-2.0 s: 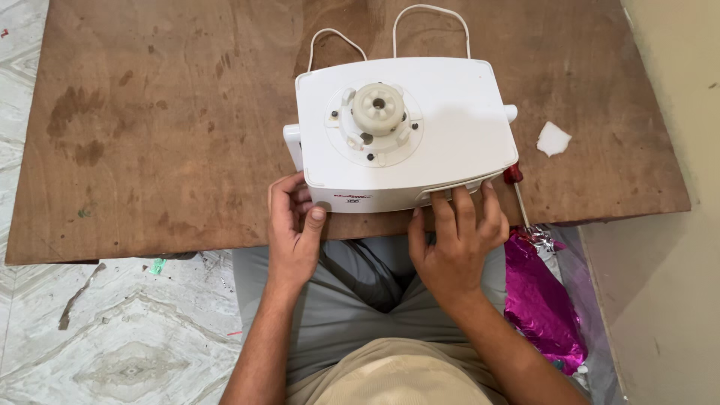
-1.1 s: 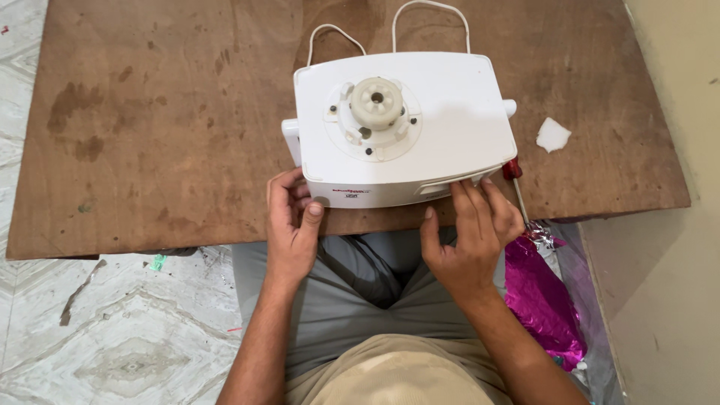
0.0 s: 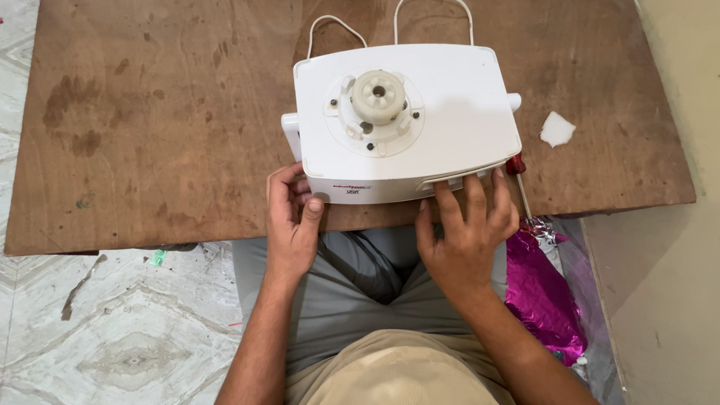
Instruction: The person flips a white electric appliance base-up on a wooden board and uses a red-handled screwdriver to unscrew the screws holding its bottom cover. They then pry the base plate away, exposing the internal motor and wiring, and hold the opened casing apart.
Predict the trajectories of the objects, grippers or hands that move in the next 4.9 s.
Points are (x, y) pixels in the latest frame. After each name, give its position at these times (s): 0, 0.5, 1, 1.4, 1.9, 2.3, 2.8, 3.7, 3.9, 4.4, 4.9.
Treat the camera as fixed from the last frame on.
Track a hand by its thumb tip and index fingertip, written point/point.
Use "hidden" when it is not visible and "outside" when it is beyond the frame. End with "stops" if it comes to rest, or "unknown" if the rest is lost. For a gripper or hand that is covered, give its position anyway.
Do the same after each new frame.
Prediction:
white electric mixer base: (405, 121) (403, 122) (417, 121) (424, 130) (414, 129) (410, 134) (406, 137) (453, 157) (471, 157) (495, 113) (474, 65)
left hand: (318, 199)/(305, 165) (315, 200)/(303, 166) (331, 197)/(318, 164) (333, 208)/(317, 174) (324, 207)/(310, 173) (318, 214)/(306, 176) (317, 215)/(303, 181) (351, 244)/(333, 205) (354, 251)/(330, 211) (372, 155)/(334, 107) (373, 127)/(341, 75)
right hand: (427, 205)/(438, 175) (434, 212)/(455, 181) (455, 205)/(493, 175) (439, 221)/(458, 183) (434, 214)/(443, 183) (428, 219)/(438, 187) (453, 230)/(472, 203) (566, 334)/(610, 255) (609, 291)/(606, 266) (638, 115)/(633, 77) (628, 67)/(567, 48)

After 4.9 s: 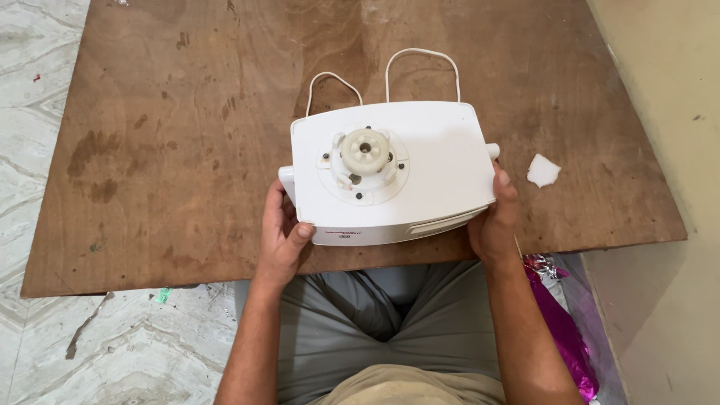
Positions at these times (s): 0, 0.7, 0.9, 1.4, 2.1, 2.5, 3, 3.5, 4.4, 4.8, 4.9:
white electric mixer base: (391, 171) (387, 246) (377, 253) (363, 234) (341, 203) (337, 194) (346, 193) (333, 193) (368, 196) (381, 186) (381, 184)
left hand: (306, 227)/(296, 175) (270, 290)/(282, 239) (260, 271)/(275, 243) (249, 260)/(261, 192) (229, 213)/(239, 175) (232, 205)/(239, 164) (246, 241)/(244, 169) (240, 234)/(238, 168) (271, 215)/(282, 202) (279, 196)/(273, 168) (281, 190)/(279, 165)
right hand: (505, 174)/(471, 151) (522, 233)/(481, 208) (515, 229)/(462, 205) (505, 211)/(451, 179) (462, 187)/(432, 163) (451, 174)/(419, 152) (456, 178)/(435, 159) (442, 173)/(417, 151) (474, 168)/(428, 172) (491, 166)/(455, 172) (490, 162)/(452, 166)

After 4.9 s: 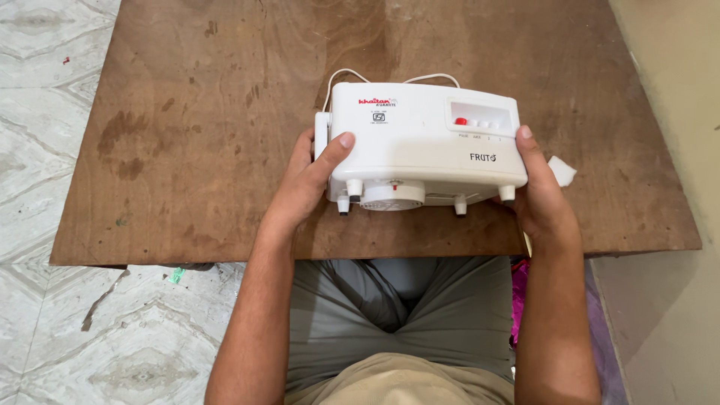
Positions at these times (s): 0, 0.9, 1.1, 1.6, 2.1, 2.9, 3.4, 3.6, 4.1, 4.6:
white electric mixer base: (425, 144) (426, 130) (427, 131) (419, 131) (421, 135) (400, 143) (383, 128) (380, 125) (396, 129) (394, 146)
left hand: (345, 137)/(334, 125) (343, 124)/(336, 106) (340, 126)/(337, 109) (343, 177)/(330, 114) (350, 176)/(309, 104) (320, 142)/(316, 120) (311, 134)/(286, 109) (303, 129)/(290, 106) (324, 131)/(306, 122) (314, 159)/(291, 137)
right hand: (525, 128)/(487, 136) (539, 132)/(494, 126) (539, 147)/(496, 134) (528, 150)/(490, 136) (545, 135)/(499, 122) (504, 131)/(480, 119) (463, 133)/(458, 117) (461, 129)/(454, 118) (479, 128)/(461, 125) (487, 157)/(492, 148)

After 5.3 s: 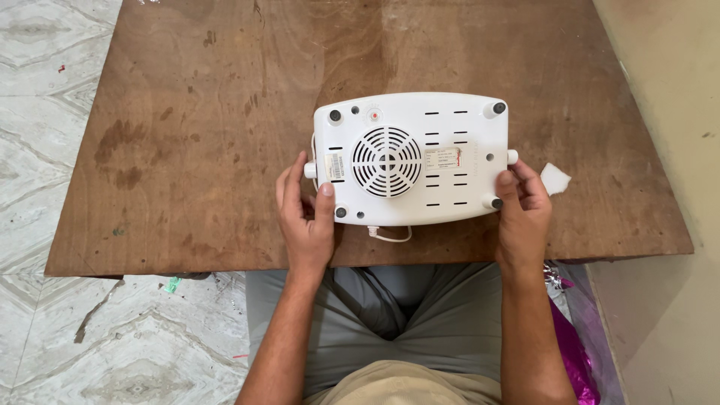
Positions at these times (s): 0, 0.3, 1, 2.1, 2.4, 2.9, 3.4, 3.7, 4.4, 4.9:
white electric mixer base: (411, 159) (410, 152) (393, 152) (295, 188) (287, 183) (306, 171) (312, 168) (317, 165) (316, 170) (319, 177)
red-handled screwdriver: hidden (507, 176) (507, 192) (283, 257) (230, 261) (247, 265) (253, 247) (266, 242) (265, 258) (270, 266)
left hand: (329, 185)/(303, 155) (326, 186)/(300, 162) (312, 199)/(293, 176) (225, 240)/(230, 220) (219, 235)/(223, 215) (238, 226)/(240, 205) (243, 221)/(245, 202) (248, 219)/(250, 199) (248, 223)/(249, 203) (248, 231)/(251, 210)
right hand: (506, 171)/(505, 155) (516, 174)/(517, 166) (506, 205)/(520, 192) (262, 266)/(277, 230) (221, 261)/(223, 234) (221, 260)/(246, 236) (238, 246)/(243, 217) (247, 243)/(255, 214) (246, 251)/(255, 225) (270, 261)/(246, 229)

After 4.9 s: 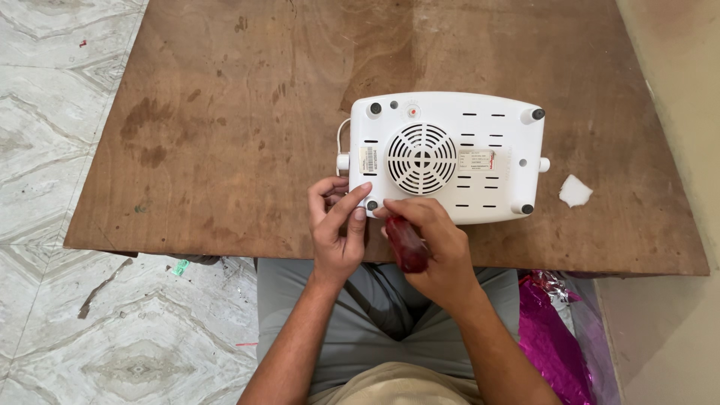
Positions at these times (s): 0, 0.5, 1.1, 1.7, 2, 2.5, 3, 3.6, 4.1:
red-handled screwdriver: (405, 241) (409, 225) (391, 201) (424, 241) (426, 257) (416, 253) (422, 255) (482, 336) (502, 351)
left hand: (362, 207)/(368, 186) (365, 197)/(370, 177) (362, 193)/(366, 174) (374, 208)/(379, 188) (373, 214)/(378, 193) (367, 212)/(372, 191) (373, 214)/(378, 193) (442, 290)/(454, 265) (473, 302)/(478, 296)
right hand: (392, 238)/(389, 201) (384, 268)/(444, 216) (377, 245)/(397, 228) (396, 282)/(419, 263) (416, 278)/(417, 284) (418, 267)/(425, 270) (412, 285)/(431, 270) outside/(520, 384) (489, 401)/(560, 360)

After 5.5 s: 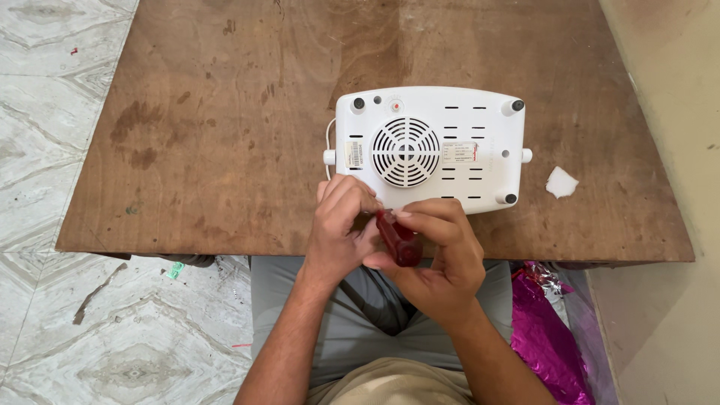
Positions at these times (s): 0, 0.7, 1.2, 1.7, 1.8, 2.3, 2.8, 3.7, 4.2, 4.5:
red-handled screwdriver: (397, 235) (369, 227) (378, 230) (380, 223) (386, 222) (391, 228) (376, 214) (368, 224) (361, 213) (346, 216)
left hand: (386, 218)/(370, 213) (367, 207)/(359, 205) (375, 214)/(367, 202) (369, 202)/(361, 199) (370, 209)/(363, 198) (379, 210)/(367, 202) (361, 204)/(362, 191) (356, 204)/(347, 195) (349, 211)/(337, 163) (337, 217)/(339, 181)
right hand: (366, 258)/(404, 214) (369, 232)/(379, 199) (377, 234)/(378, 202) (364, 222)/(372, 187) (362, 218)/(376, 186) (362, 219)/(382, 194) (354, 212)/(372, 179) (355, 213)/(379, 179) (361, 209)/(376, 176) (351, 208)/(358, 177)

